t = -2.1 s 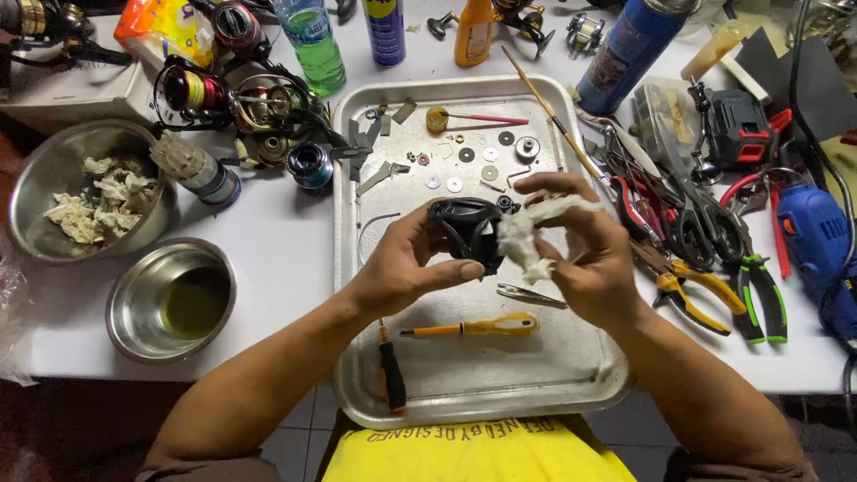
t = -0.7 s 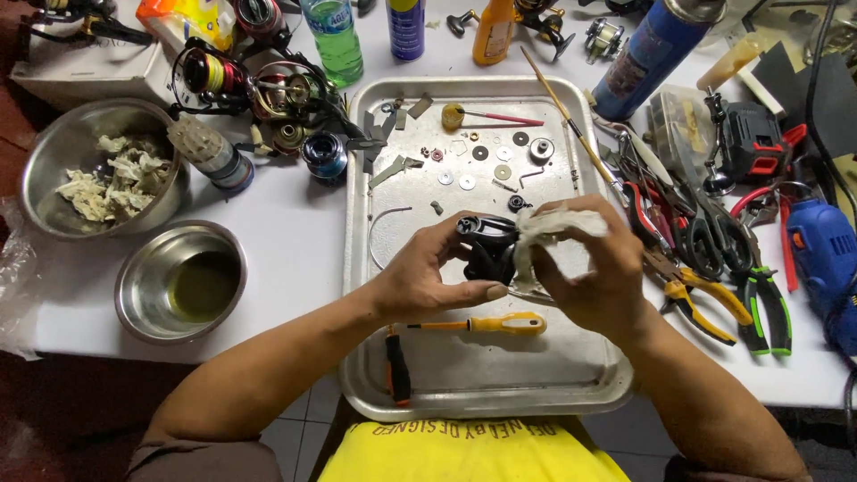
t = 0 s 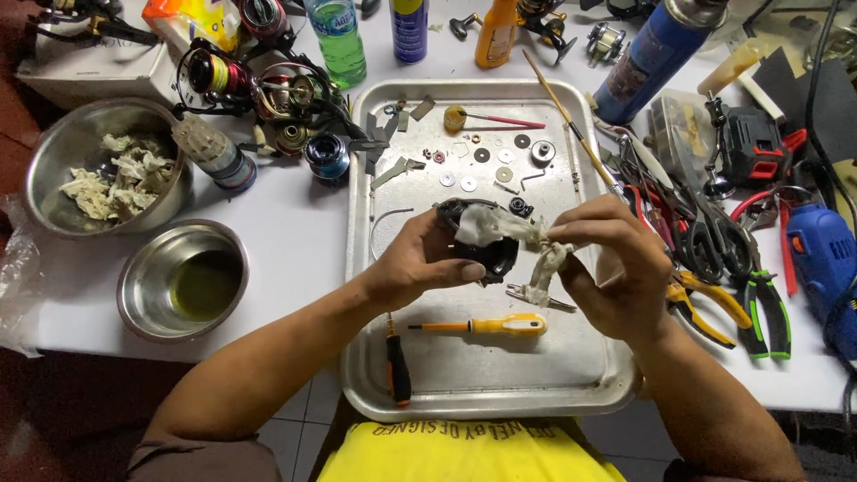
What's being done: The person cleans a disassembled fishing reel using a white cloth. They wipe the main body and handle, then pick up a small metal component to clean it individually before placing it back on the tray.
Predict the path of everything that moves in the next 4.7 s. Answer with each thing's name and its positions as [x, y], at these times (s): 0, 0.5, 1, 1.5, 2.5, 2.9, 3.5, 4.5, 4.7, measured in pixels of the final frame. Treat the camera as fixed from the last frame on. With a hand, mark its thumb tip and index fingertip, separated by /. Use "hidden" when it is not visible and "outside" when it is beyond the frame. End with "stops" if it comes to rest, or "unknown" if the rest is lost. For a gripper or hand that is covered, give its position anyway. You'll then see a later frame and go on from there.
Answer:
black fishing reel rotor: [479, 241] [477, 240] [482, 243] [474, 226] [486, 257] [484, 261] [481, 242] [465, 231] [468, 228]
crumpled white cloth: [517, 241] [511, 252] [514, 255] [514, 250] [492, 264] [498, 272] [528, 256] [554, 272] [554, 260]
left hand: [486, 273]/[496, 221] [479, 259]/[490, 226] [486, 263]/[502, 225] [479, 266]/[501, 191] [494, 288]/[520, 204] [489, 278]/[526, 207] [489, 287]/[506, 194] [439, 250]/[501, 174] [441, 244]/[501, 177]
right hand: [554, 252]/[549, 235] [540, 252]/[523, 244] [526, 247]/[522, 239] [549, 229]/[546, 224] [523, 258]/[514, 256] [524, 261]/[507, 240] [539, 249]/[541, 235] [576, 266]/[573, 257] [581, 257]/[579, 242]

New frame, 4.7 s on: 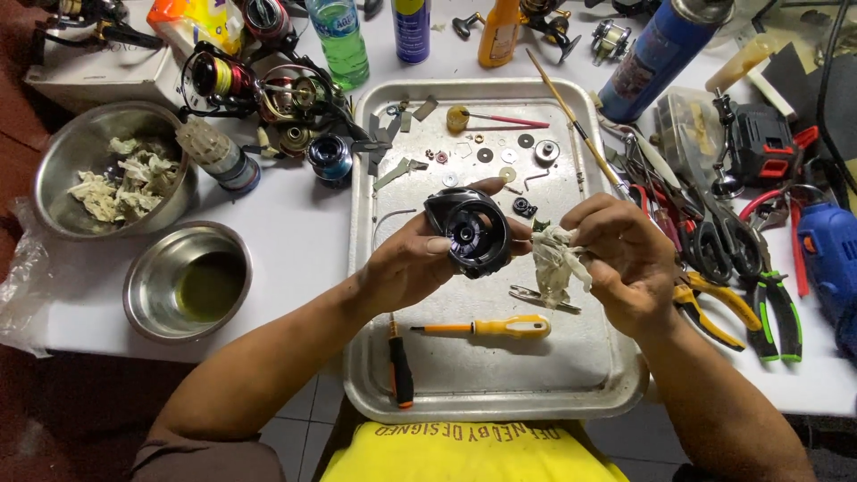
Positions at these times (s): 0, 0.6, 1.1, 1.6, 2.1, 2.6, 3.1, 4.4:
black fishing reel rotor: [469, 230] [489, 248] [487, 254] [479, 239] [477, 238] [478, 241] [484, 249] [491, 258]
crumpled white cloth: [557, 262] [545, 275] [517, 280] [551, 241] [499, 278] [522, 253] stops
left hand: [441, 247]/[502, 179] [492, 287]/[528, 220] [504, 297]/[517, 228] [489, 272]/[514, 212] [497, 283]/[511, 212] [486, 260]/[507, 218] [499, 280]/[514, 243] [504, 294]/[524, 265]
right hand: [584, 260]/[582, 244] [562, 285]/[579, 262] [527, 273]/[517, 265] [573, 229]/[580, 207] [498, 287]/[500, 252] [534, 260]/[530, 236] [513, 261]/[503, 247] [513, 258]/[516, 262]

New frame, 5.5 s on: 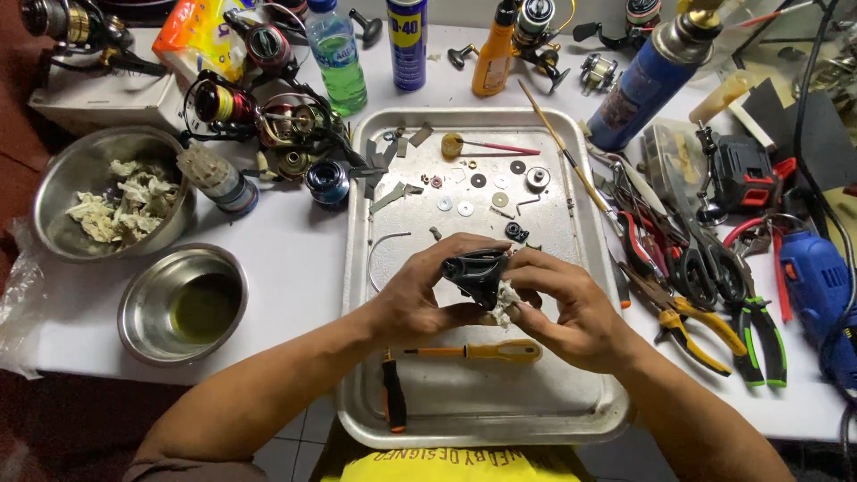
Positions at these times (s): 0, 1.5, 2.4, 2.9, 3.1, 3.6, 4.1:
black fishing reel rotor: [475, 276] [467, 266] [472, 270] [483, 288] stops
left hand: [491, 316]/[505, 246] [485, 313]/[497, 251] [462, 279]/[502, 245] [488, 321]/[509, 293] [483, 322]/[504, 293] [483, 315]/[501, 291] [485, 311]/[504, 298]
right hand: [510, 303]/[489, 292] [509, 296]/[501, 284] [522, 289]/[510, 284] [502, 297]/[496, 302] [496, 307]/[486, 321] [494, 307]/[487, 318] [492, 305]/[491, 316]

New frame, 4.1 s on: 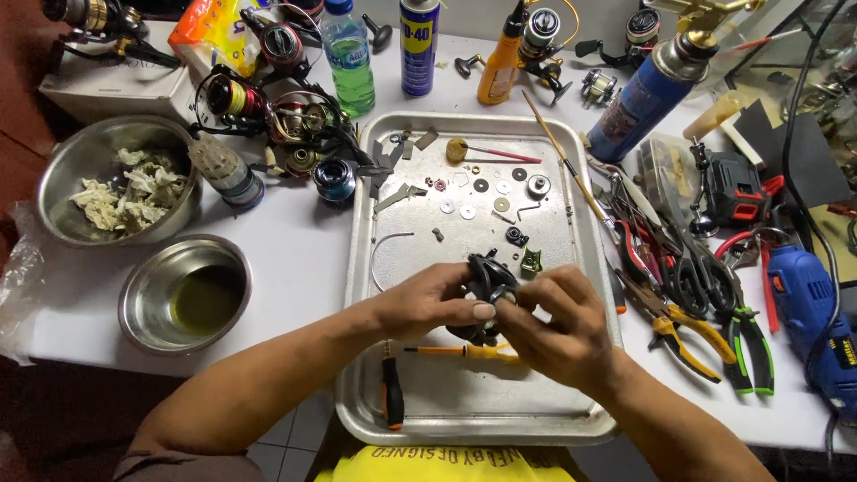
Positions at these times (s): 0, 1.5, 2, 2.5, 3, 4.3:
black fishing reel rotor: [487, 291] [474, 263] [466, 249] [477, 261] stops
crumpled white cloth: [506, 300] hidden [505, 285] [499, 302] [498, 296] [512, 266]
left hand: [490, 308]/[508, 297] [491, 301]/[506, 228] [482, 287]/[503, 224] [496, 302]/[508, 234] [493, 288]/[504, 243] [478, 274]/[501, 236]
right hand: [498, 302]/[496, 312] [505, 317]/[474, 274] [518, 297]/[512, 285] [496, 307]/[493, 286] [513, 310]/[502, 310] [517, 272]/[510, 270]

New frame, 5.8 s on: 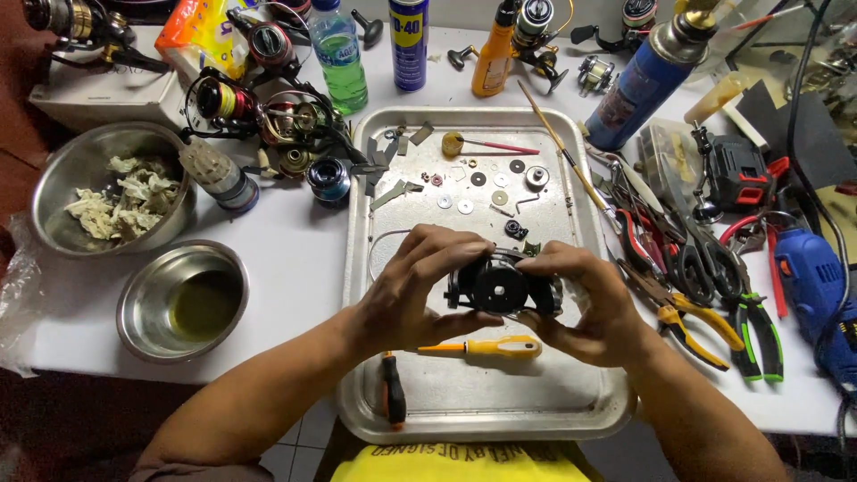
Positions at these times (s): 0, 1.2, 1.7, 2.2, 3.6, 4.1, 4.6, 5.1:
black fishing reel rotor: [499, 287] [482, 264] [489, 291] [487, 301] [485, 310] stops
crumpled white cloth: hidden [547, 272] [551, 257] [537, 268] [506, 279] [515, 279] [491, 282] [486, 295]
left hand: [502, 317]/[483, 244] [486, 289]/[475, 243] [482, 311]/[468, 278] [477, 314]/[474, 282] [474, 276]/[494, 250] [483, 294]/[506, 268] [482, 294]/[498, 275] [498, 312]/[500, 287]
right hand: [515, 316]/[520, 262] [515, 270]/[511, 258] [533, 268]/[537, 239] [524, 275]/[509, 254] [517, 301]/[502, 266] [530, 286]/[526, 265] [529, 283]/[525, 270] [512, 282]/[506, 288]

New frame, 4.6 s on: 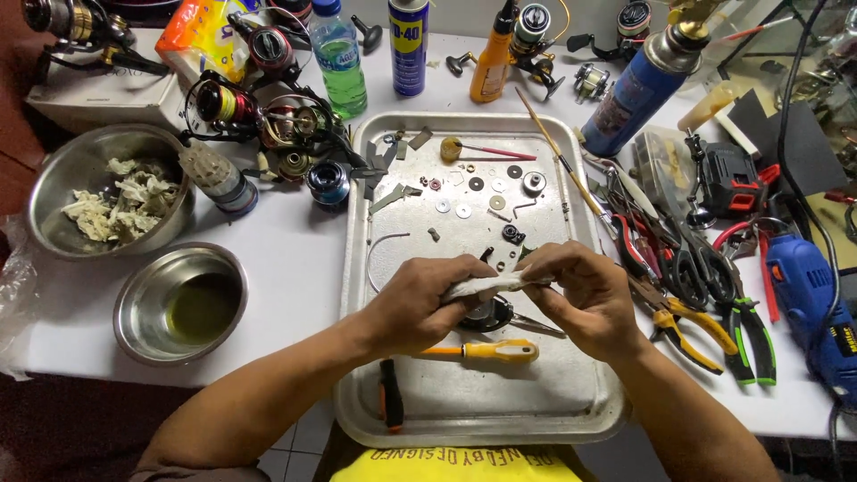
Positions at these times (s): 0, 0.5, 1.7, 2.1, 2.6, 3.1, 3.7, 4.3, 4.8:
crumpled white cloth: [490, 285] [485, 298] [507, 299] [500, 295] [508, 295] [502, 307] [496, 293] [486, 294] [512, 308]
left hand: [481, 297]/[496, 278] [497, 315]/[499, 291] [493, 308]/[502, 298] [483, 300]/[490, 288] [484, 299]/[493, 290] [485, 310]/[495, 288] [490, 297]/[494, 273] [480, 289]/[467, 309] [487, 306]/[475, 310]
right hand: [528, 287]/[524, 274] [511, 286]/[505, 292] [512, 288]/[505, 320] [505, 290]/[493, 286] [508, 292]/[496, 284] [505, 294]/[499, 293] [501, 291]/[489, 289] [493, 298]/[484, 296] [493, 308]/[483, 296]

